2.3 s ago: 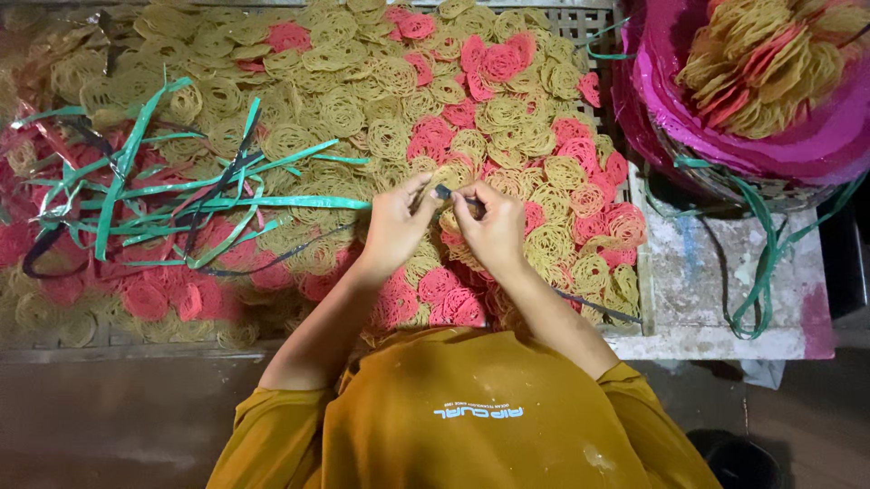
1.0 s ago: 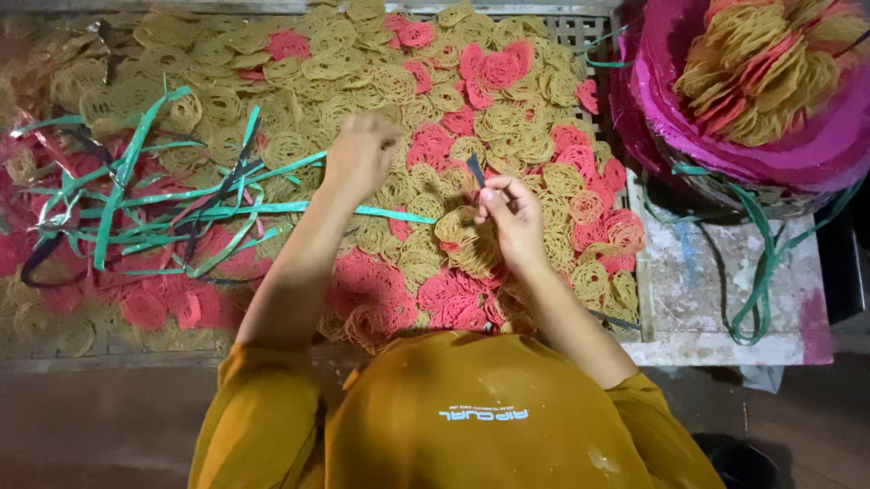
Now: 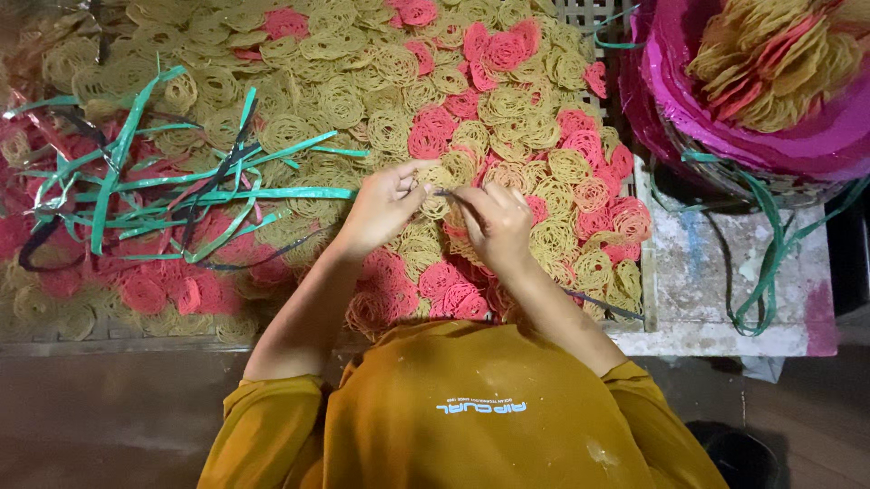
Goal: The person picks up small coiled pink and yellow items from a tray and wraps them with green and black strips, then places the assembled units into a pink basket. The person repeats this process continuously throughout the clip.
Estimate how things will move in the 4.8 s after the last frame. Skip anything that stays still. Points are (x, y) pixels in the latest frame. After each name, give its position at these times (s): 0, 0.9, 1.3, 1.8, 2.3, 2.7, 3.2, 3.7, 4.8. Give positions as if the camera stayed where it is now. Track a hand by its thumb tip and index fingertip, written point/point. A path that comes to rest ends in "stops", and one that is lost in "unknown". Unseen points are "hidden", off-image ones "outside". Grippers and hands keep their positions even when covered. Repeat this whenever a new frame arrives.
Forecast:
yellow coiled cracker: (435, 183) (446, 194) (452, 212) hidden hidden hidden hidden hidden hidden
yellow coiled cracker: (390, 129) (390, 129) (390, 129) (393, 137) (435, 173) (451, 185) (449, 210) hidden hidden
yellow coiled cracker: hidden hidden hidden hidden (388, 132) (388, 132) (388, 132) hidden (440, 183)
left hand: (429, 186)/(439, 162) (435, 191)/(447, 178) (445, 176)/(464, 163) (395, 154)/(396, 152) (425, 180)/(421, 172) (438, 191)/(445, 182) (448, 170)/(464, 157) (394, 125)/(397, 115) (414, 182)/(431, 173)
right hand: (459, 201)/(460, 192) (455, 198)/(456, 192) (466, 190)/(459, 173) (474, 188)/(473, 185) (450, 192)/(459, 194) (459, 192)/(460, 191) (463, 189)/(457, 175) (473, 183)/(470, 178) (450, 191)/(453, 194)

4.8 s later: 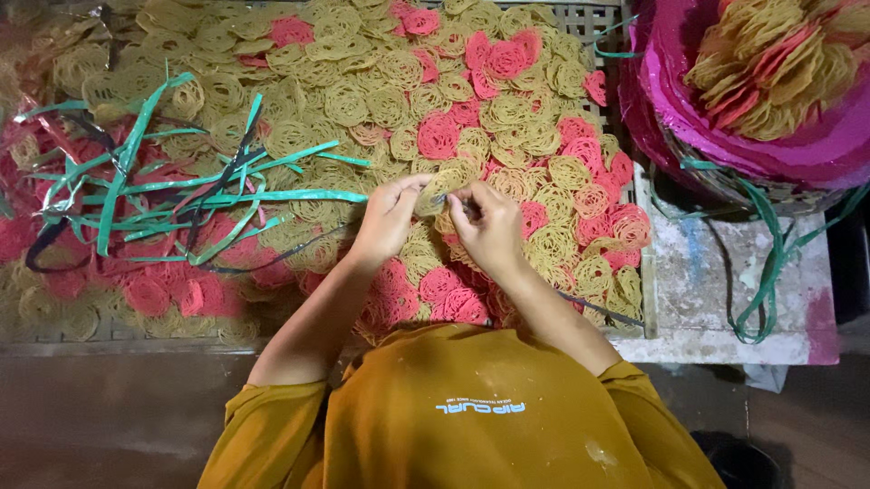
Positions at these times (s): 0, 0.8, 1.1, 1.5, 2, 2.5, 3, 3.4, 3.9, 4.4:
yellow coiled cracker: (442, 189) (446, 202) (445, 216) (450, 218) hidden hidden hidden hidden hidden hidden
yellow coiled cracker: hidden hidden hidden hidden (427, 159) (439, 185) (428, 187) (429, 192) (428, 202) (432, 200)
left hand: (416, 188)/(433, 178) (413, 177)/(428, 154) (435, 152)/(447, 127) (387, 121)/(396, 87) (414, 173)/(412, 145) (430, 201)/(429, 181) (419, 203)/(418, 175) (438, 212)/(438, 194) (424, 208)/(429, 201) (427, 212)/(424, 176)
right hand: (452, 196)/(455, 200) (469, 200)/(454, 191) (454, 190)/(444, 188) (479, 197)/(472, 196) (466, 186)/(467, 184) (455, 192)/(456, 195) (450, 197)/(452, 200) (446, 208)/(444, 207) stops

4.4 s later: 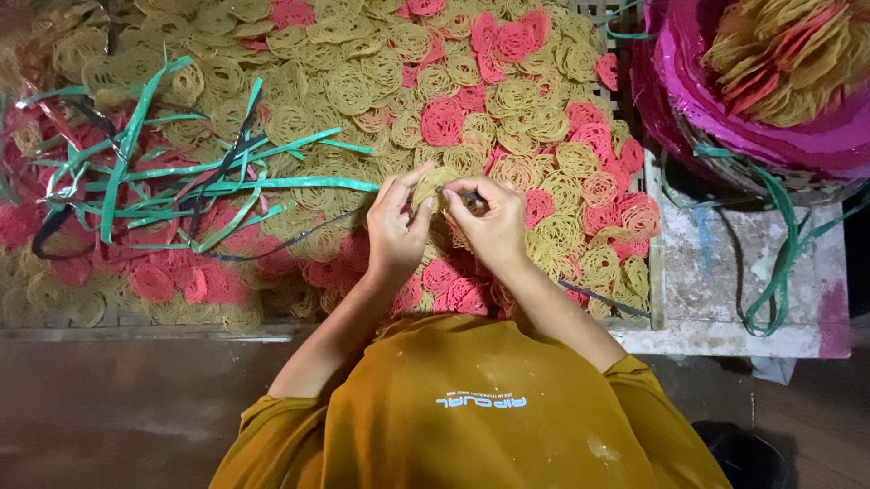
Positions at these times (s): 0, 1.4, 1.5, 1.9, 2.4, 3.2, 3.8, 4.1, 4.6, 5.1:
black strip threaded with coiled crackers: (461, 231) (458, 231) (457, 231) (461, 232) (461, 232) (474, 230) (479, 223) (471, 221) (464, 227) (465, 228)
yellow coiled cracker: (436, 189) (445, 185) (445, 185) (448, 182) (448, 185) (457, 199) (462, 197) hidden hidden hidden
yellow coiled cracker: hidden hidden hidden hidden hidden hidden (412, 131) (403, 142) (434, 168) (439, 178)
pink coiled cracker: (442, 122) (442, 122) (442, 122) (442, 122) (442, 122) (441, 117) (440, 112) (410, 154) stops
left hand: (431, 200)/(428, 164) (439, 208)/(433, 170) (438, 207)/(433, 169) (447, 209)/(436, 172) (440, 210)/(442, 177) (463, 145)/(468, 138) (407, 138)/(419, 113) (395, 148)/(405, 145) (423, 177)/(435, 163) (422, 186)/(440, 170)
right hand: (447, 194)/(451, 190) (450, 188)/(451, 186) (451, 189)/(451, 187) (452, 186)/(454, 187) (453, 187)/(458, 174) (469, 164)/(471, 144) (484, 170)/(477, 156) (460, 176)/(460, 168) (446, 177)/(446, 171) (449, 178)/(452, 173)

